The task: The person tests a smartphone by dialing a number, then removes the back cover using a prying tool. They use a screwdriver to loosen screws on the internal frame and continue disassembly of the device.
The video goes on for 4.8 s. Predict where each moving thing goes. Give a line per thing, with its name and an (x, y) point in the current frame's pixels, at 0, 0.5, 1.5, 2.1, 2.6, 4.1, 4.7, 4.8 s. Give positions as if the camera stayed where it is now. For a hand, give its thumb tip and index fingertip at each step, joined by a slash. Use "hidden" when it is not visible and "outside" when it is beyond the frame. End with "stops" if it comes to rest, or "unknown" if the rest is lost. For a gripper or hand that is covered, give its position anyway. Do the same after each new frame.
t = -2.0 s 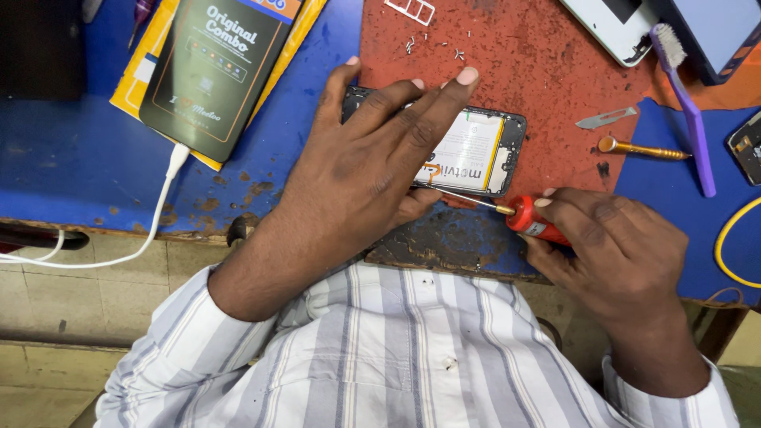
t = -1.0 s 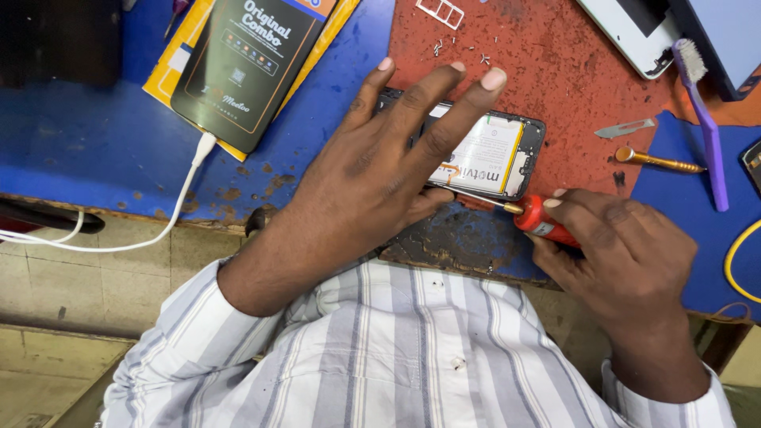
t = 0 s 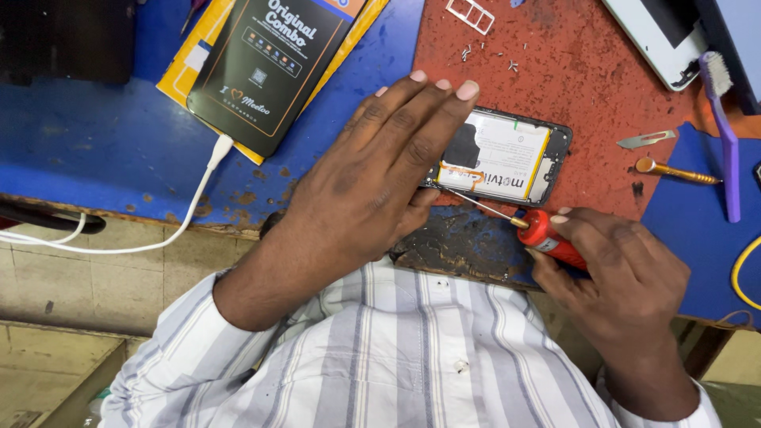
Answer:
black smartphone with exposed battery: (479, 151) (478, 151) (478, 148) (475, 148) (476, 148) (478, 151) (491, 171) (491, 171)
red electric rotary tool with metal rod: (548, 237) (545, 237) (530, 231) (528, 228) (518, 227) (518, 229) (505, 325) (496, 338)
left hand: (436, 196)/(468, 88) (434, 196)/(466, 88) (434, 197)/(453, 77) (438, 197)/(447, 77) (432, 198)/(434, 81) (430, 207)/(435, 86) (412, 281)/(393, 280) (400, 297)/(381, 295)
right hand: (536, 243)/(570, 219) (533, 240)/(567, 221) (516, 241)/(543, 212) (513, 236)/(538, 207) (508, 238)/(527, 209) (506, 236)/(533, 205) (491, 358)/(476, 293) (486, 373)/(464, 308)

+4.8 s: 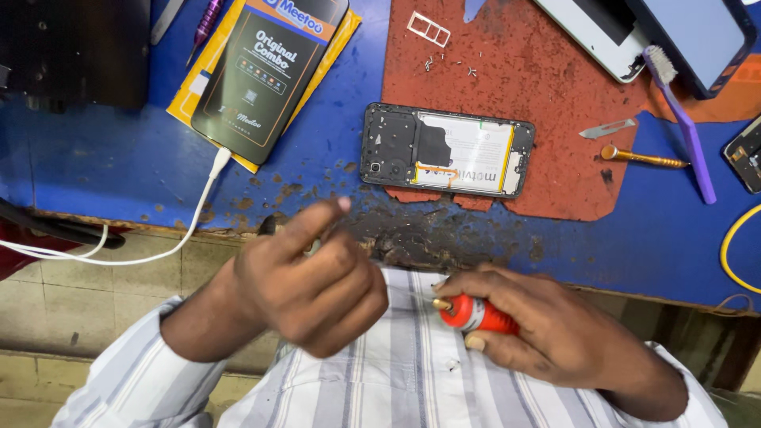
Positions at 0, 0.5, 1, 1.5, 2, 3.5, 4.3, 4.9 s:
black smartphone with exposed battery: (447, 151) (447, 151) (457, 153) (501, 133) (493, 133) (483, 133) (485, 133) (478, 131)
red electric rotary tool with metal rod: (476, 314) (561, 286) (606, 254) (564, 256) (536, 269) (544, 267) (500, 282) (479, 264)
left hand: (369, 264)/(354, 265) (224, 193)/(244, 184) (386, 194)/(394, 102) (451, 229)/(439, 139) (435, 225)/(424, 139) (432, 224)/(414, 137) (437, 223)/(419, 133) (429, 227)/(411, 126)
right hand: (467, 347)/(445, 289) (537, 306)/(542, 246) (581, 262)/(641, 227) (542, 265)/(583, 231) (524, 279)/(549, 253) (536, 274)/(557, 248) (488, 294)/(514, 259) (467, 275)/(494, 241)

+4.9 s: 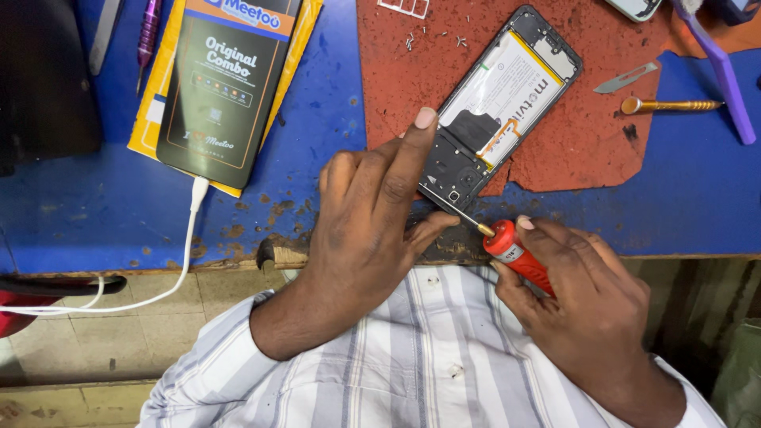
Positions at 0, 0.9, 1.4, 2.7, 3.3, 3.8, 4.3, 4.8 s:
black smartphone with exposed battery: (498, 109) (492, 107) (493, 110) (485, 167) (491, 165) (492, 165) (492, 164) (499, 166)
red electric rotary tool with metal rod: (514, 252) (507, 247) (518, 230) (586, 148) (636, 143) (598, 149) (608, 147) (628, 149)
left hand: (454, 222)/(421, 118) (455, 224)/(410, 111) (460, 223)/(418, 106) (430, 214)/(413, 74) (431, 212)/(421, 74) (440, 217)/(454, 94) (504, 225)/(503, 117) (532, 226)/(529, 113)
right hand: (501, 265)/(527, 225) (500, 261)/(521, 218) (507, 247)/(533, 204) (591, 155)/(598, 116) (625, 151)/(648, 109) (602, 156)/(608, 118) (613, 154)/(621, 118) (628, 161)/(646, 125)

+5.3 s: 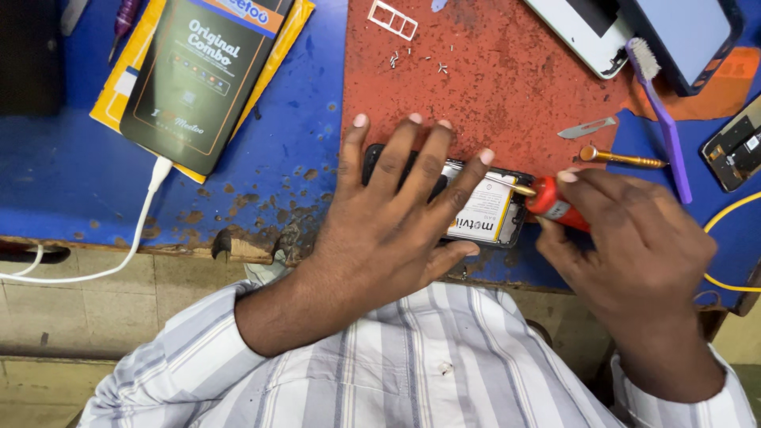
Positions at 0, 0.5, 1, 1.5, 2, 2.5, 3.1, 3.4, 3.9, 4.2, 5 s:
red electric rotary tool with metal rod: (556, 204) (564, 199) (557, 202) (564, 204) (579, 205) (592, 208) (610, 210) (619, 211) (634, 215) (641, 215) (652, 225)
left hand: (473, 254)/(484, 159) (476, 251)/(482, 150) (478, 250)/(488, 152) (478, 251)/(492, 154) (489, 255)/(506, 155) (505, 259)/(522, 159) (521, 262)/(542, 164) (526, 263)/(551, 164) (537, 264)/(569, 167) (540, 264)/(572, 168) (546, 258)/(586, 177)
right hand: (550, 214)/(577, 184) (561, 207)/(582, 178) (553, 211)/(574, 183) (561, 209)/(579, 182) (573, 210)/(591, 181) (582, 216)/(608, 188) (591, 220)/(624, 191) (607, 216)/(635, 193) (629, 212)/(651, 192) (636, 210)/(659, 193) (645, 219)/(673, 204)

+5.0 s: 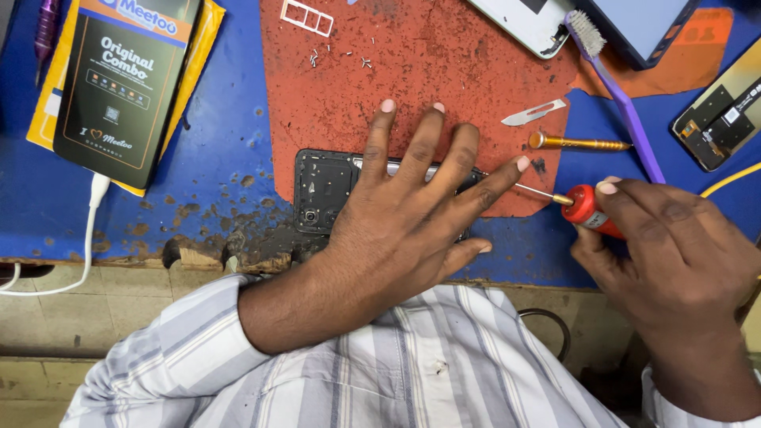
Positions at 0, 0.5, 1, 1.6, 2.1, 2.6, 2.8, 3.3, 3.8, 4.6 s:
red electric rotary tool with metal rod: (593, 213) (592, 227) (589, 236) (586, 246) (584, 251) (582, 241) (582, 241) (580, 240) (579, 242) (576, 253)
left hand: (486, 253)/(514, 165) (486, 259)/(520, 180) (482, 255)/(512, 192) (476, 252)/(506, 202) (471, 255)/(500, 208) (457, 251)/(496, 200) (455, 251)/(495, 198) (457, 249)/(492, 198) (460, 249)/(492, 201) (465, 258)/(489, 218)
right hand: (590, 207)/(609, 190) (585, 223)/(608, 204) (576, 234)/(606, 216) (575, 238)/(602, 224) (573, 245)/(600, 232) (564, 242)/(599, 221) (568, 241)/(599, 219) (566, 239)/(597, 218) (562, 238)/(595, 219) (565, 249)/(592, 231)

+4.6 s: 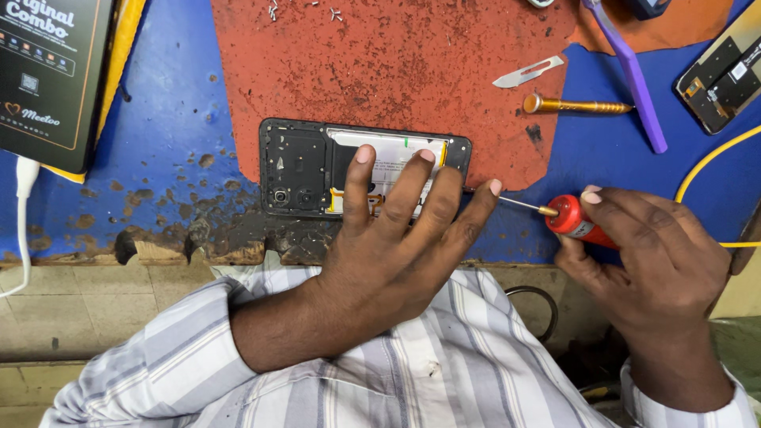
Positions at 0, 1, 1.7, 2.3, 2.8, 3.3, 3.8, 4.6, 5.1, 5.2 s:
black smartphone with exposed battery: (364, 174) (362, 173) (363, 175) (363, 175) (364, 175) (363, 174) (345, 169) (289, 163) stops
red electric rotary tool with metal rod: (578, 222) (575, 234) (570, 248) (568, 250) (563, 253) (566, 252) (539, 207) (485, 166) (478, 184) (459, 189)
left hand: (457, 233)/(484, 187) (457, 243)/(486, 199) (450, 260)/(480, 217) (451, 257)/(481, 218) (452, 262)/(475, 222) (448, 254)/(478, 216) (370, 255)/(387, 227) (256, 157)/(253, 119) (128, 79)/(44, 3) (194, 178)/(97, 48)
right hand: (565, 219)/(597, 197) (558, 226)/(594, 208) (557, 243)/(585, 225) (540, 253)/(585, 227) (544, 249)/(579, 232) (552, 251)/(586, 229) (524, 211)/(554, 178) (479, 173)/(500, 141) (456, 191)/(483, 150) (445, 204)/(466, 156)

